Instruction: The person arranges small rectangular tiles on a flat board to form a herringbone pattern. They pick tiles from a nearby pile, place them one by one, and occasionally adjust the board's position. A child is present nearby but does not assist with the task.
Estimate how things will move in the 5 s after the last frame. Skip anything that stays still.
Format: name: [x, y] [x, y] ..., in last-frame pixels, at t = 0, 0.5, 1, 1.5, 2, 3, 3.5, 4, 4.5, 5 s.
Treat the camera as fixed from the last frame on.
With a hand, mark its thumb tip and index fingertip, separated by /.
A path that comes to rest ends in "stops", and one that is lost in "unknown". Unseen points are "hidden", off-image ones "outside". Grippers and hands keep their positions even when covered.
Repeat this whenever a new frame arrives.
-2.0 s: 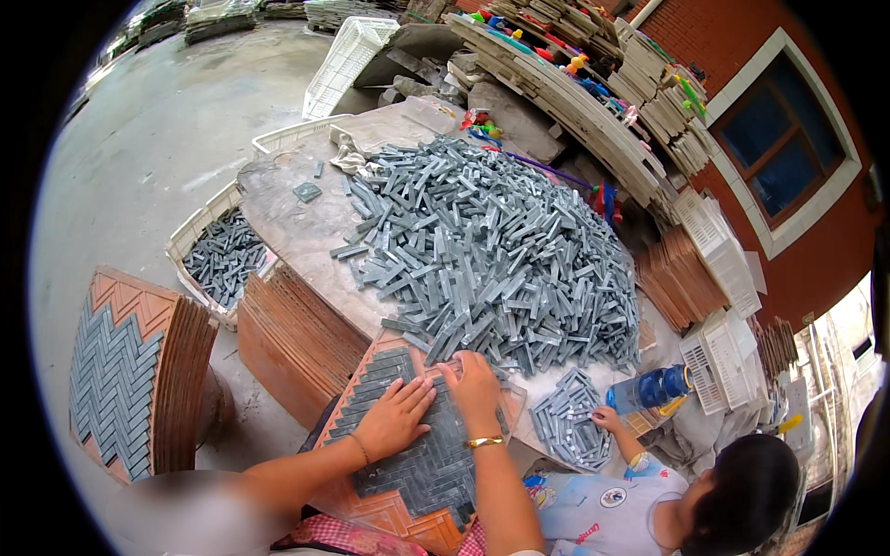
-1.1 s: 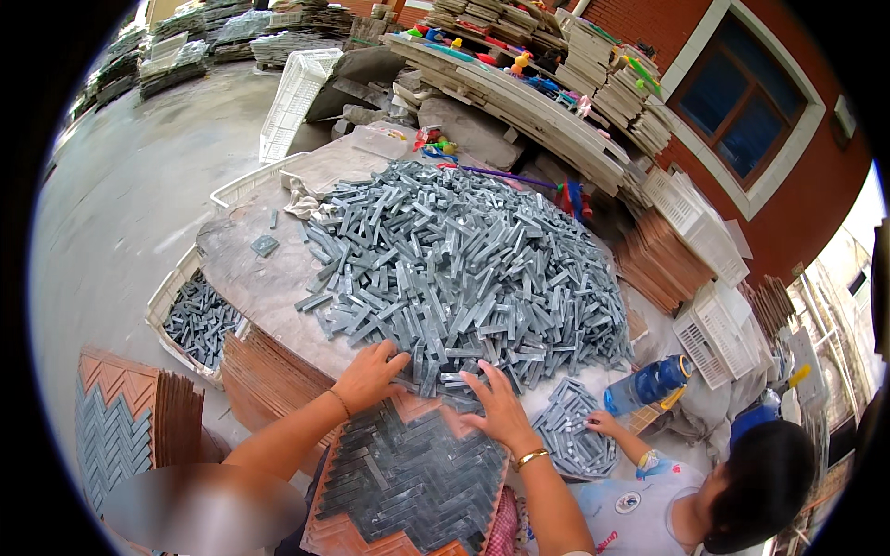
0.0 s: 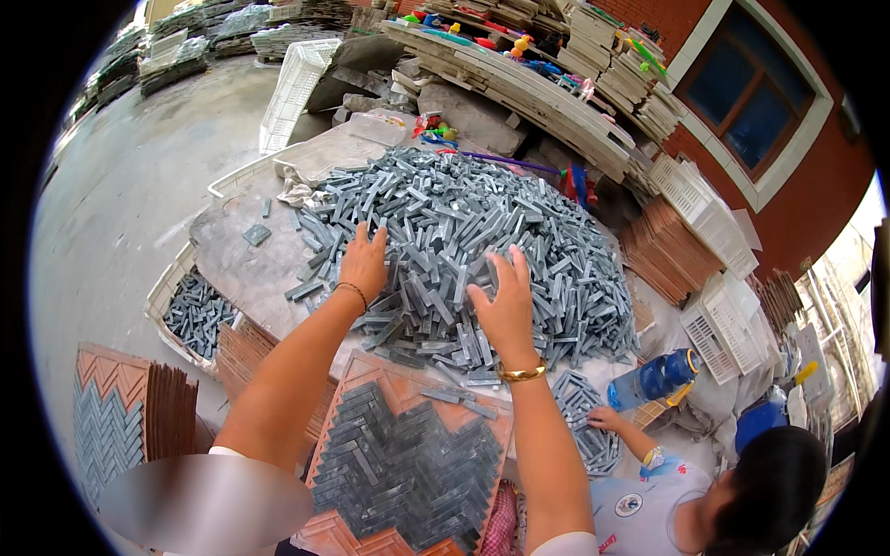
left hand: [384, 267]/[386, 231] [321, 393]/[321, 376] [317, 460]/[316, 442] [331, 464]/[323, 436] [327, 465]/[327, 439] unknown
right hand: [470, 296]/[489, 266] [473, 390]/[473, 369] [483, 420]/[490, 405] [504, 452]/[523, 434] [492, 507]/[495, 493] [535, 519]/[543, 498] [508, 507]/[504, 491] [402, 478]/[398, 472] [486, 517]/[486, 513] [494, 519]/[495, 515]

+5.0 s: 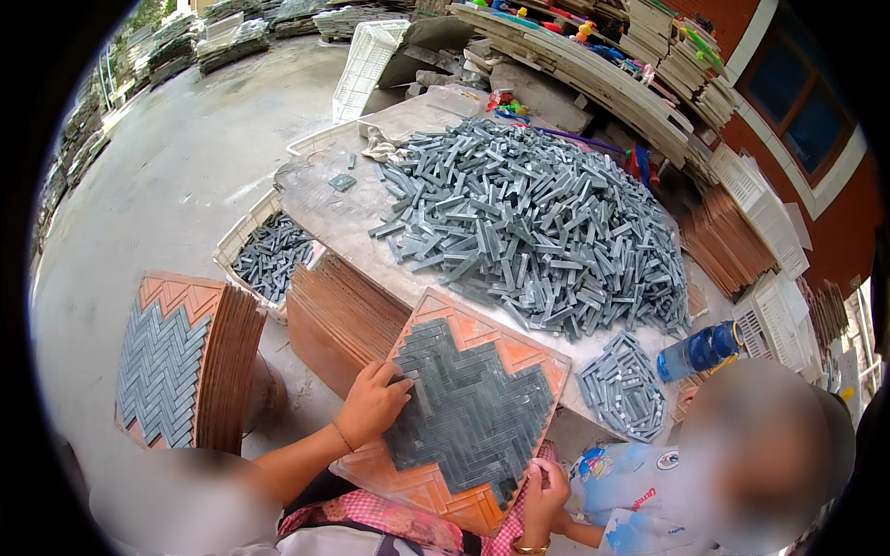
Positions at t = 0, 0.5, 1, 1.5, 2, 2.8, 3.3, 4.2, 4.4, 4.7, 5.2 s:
small gray rectangular tile: hidden hidden [438, 441] [336, 322] hidden hidden hidden hidden hidden hidden hidden
small gray rectangular tile: hidden hidden hidden hidden [501, 349] [462, 370] [431, 393] hidden hidden hidden [431, 396]
left hand: [407, 400]/[410, 383] [421, 393]/[416, 378] [443, 439]/[444, 433] [341, 326]/[342, 321] [448, 469]/[449, 430] [447, 474]/[453, 435] [377, 427]/[381, 400] [347, 397]/[350, 386] [357, 400]/[362, 391] [374, 399]/[378, 392] [372, 403]/[375, 396]
right hand: [534, 468]/[536, 464] [532, 465]/[533, 460] [541, 466]/[541, 458] [496, 433]/[496, 428] [490, 343]/[490, 339] [463, 379]/[471, 368] [433, 418]/[440, 400] [439, 415]/[440, 409] stops

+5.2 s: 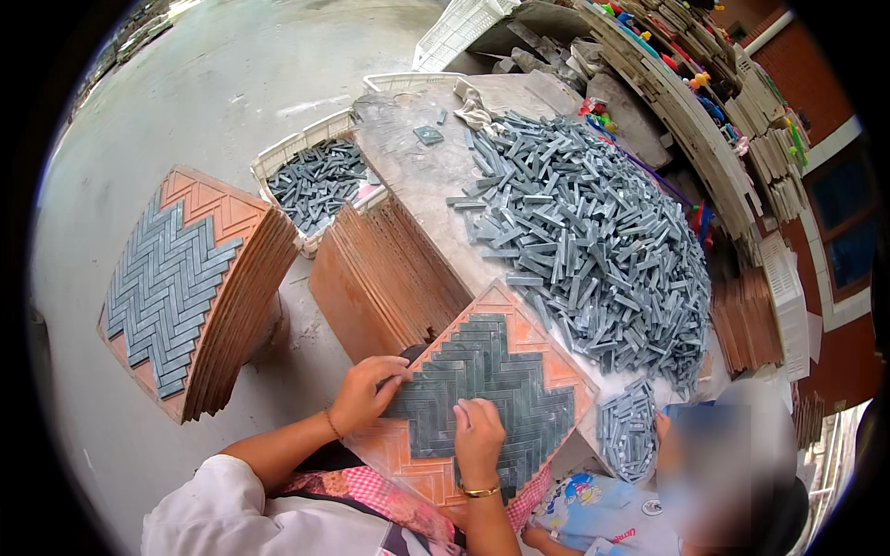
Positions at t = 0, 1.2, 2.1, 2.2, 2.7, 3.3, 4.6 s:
small gray rectangular tile: [460, 388] [503, 402] [465, 391] [466, 390] [466, 395] hidden hidden
right hand: [461, 409]/[463, 401] [506, 415]/[495, 403] [463, 405]/[473, 399] [469, 405]/[477, 397] [471, 405]/[474, 395] [493, 425]/[495, 421] [541, 322]/[549, 315]

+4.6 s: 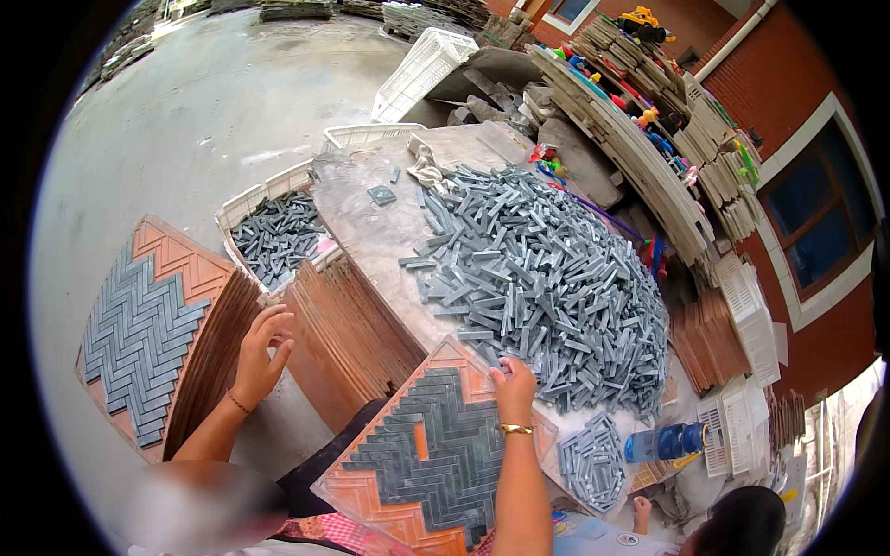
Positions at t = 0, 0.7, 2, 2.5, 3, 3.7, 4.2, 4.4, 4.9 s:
small gray rectangular tile: [498, 363] [425, 437] [425, 441] hidden hidden hidden hidden hidden hidden
left hand: [288, 344]/[290, 317] [331, 397]/[335, 379] [369, 446]/[378, 441] [422, 494]/[438, 448] [414, 490]/[429, 443] stops
right hand: [495, 370]/[503, 363] [428, 446]/[432, 439] [421, 455]/[425, 441] [518, 476]/[518, 468] [480, 479]/[506, 454] [514, 479]/[517, 475] [476, 516]/[480, 513] [452, 519]/[456, 513] [421, 521]/[465, 493]

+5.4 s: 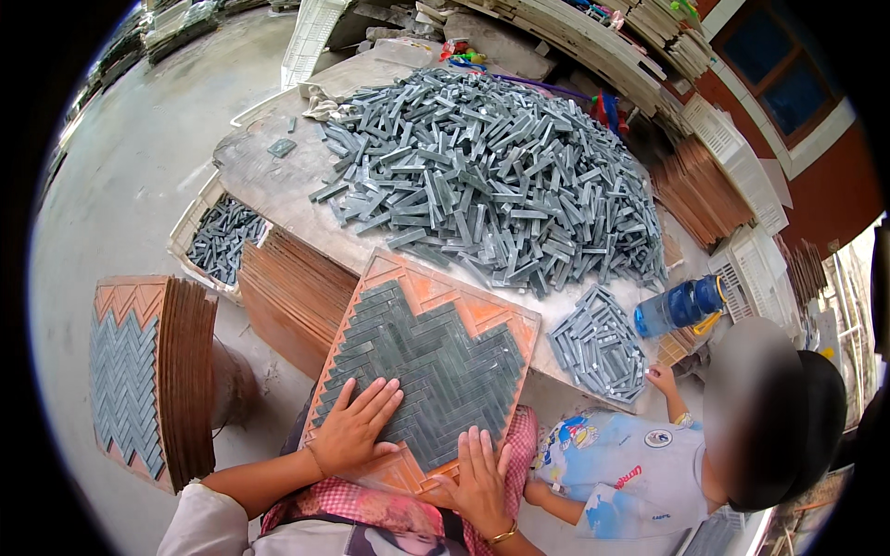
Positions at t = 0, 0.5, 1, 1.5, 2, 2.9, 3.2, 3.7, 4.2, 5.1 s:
orange mold board filled with gray herringbone tiles: [423, 373] [423, 373] [423, 373] [423, 373] [423, 373] [406, 383] [401, 391] [407, 419] [524, 433] [524, 433]
empty orange herringbone mold board: hidden hidden hidden [278, 329] [280, 336] [245, 366] [202, 359] [197, 295] [315, 322] [291, 325]
right hand: [432, 477]/[466, 438] [451, 471]/[474, 440] [448, 467]/[462, 439] [492, 456]/[498, 439] [496, 446]/[501, 432] [501, 443]/[499, 434] [501, 439]/[496, 429] [466, 432]/[458, 421] [482, 423]/[469, 386] [410, 326]/[405, 293]

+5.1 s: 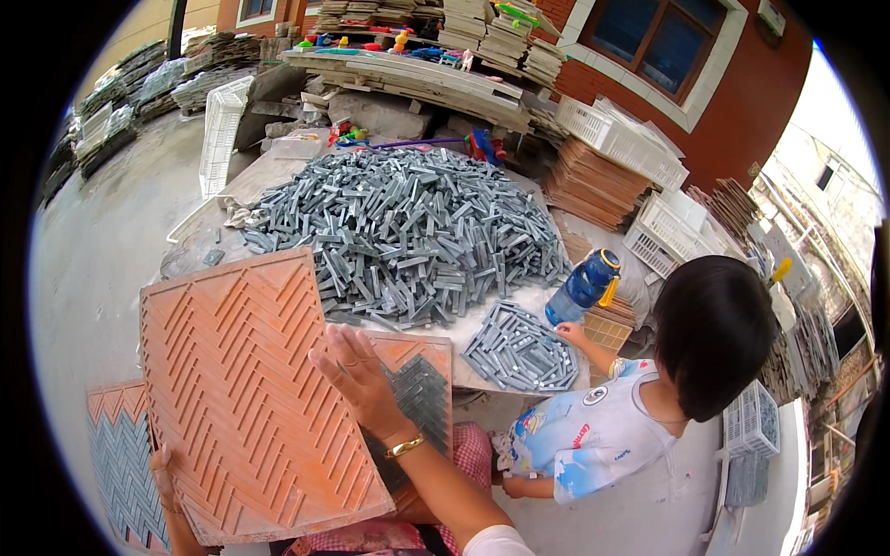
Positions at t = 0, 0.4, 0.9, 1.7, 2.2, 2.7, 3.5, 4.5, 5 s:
orange mold board filled with gray herringbone tiles: [410, 403] [410, 403] hidden hidden hidden hidden hidden [364, 443] [358, 409]
empty orange herringbone mold board: [253, 400] [149, 337] [353, 407] [370, 425] [372, 425] [374, 427] [371, 433] [370, 432] [366, 390]
right hand: [334, 374]/[319, 348] [265, 311]/[276, 291] [452, 418]/[457, 431] [448, 421]/[459, 434] [450, 423]/[463, 437] [427, 349]/[436, 339] [433, 366]/[441, 345] [439, 447]/[431, 439] [446, 404]/[444, 384]

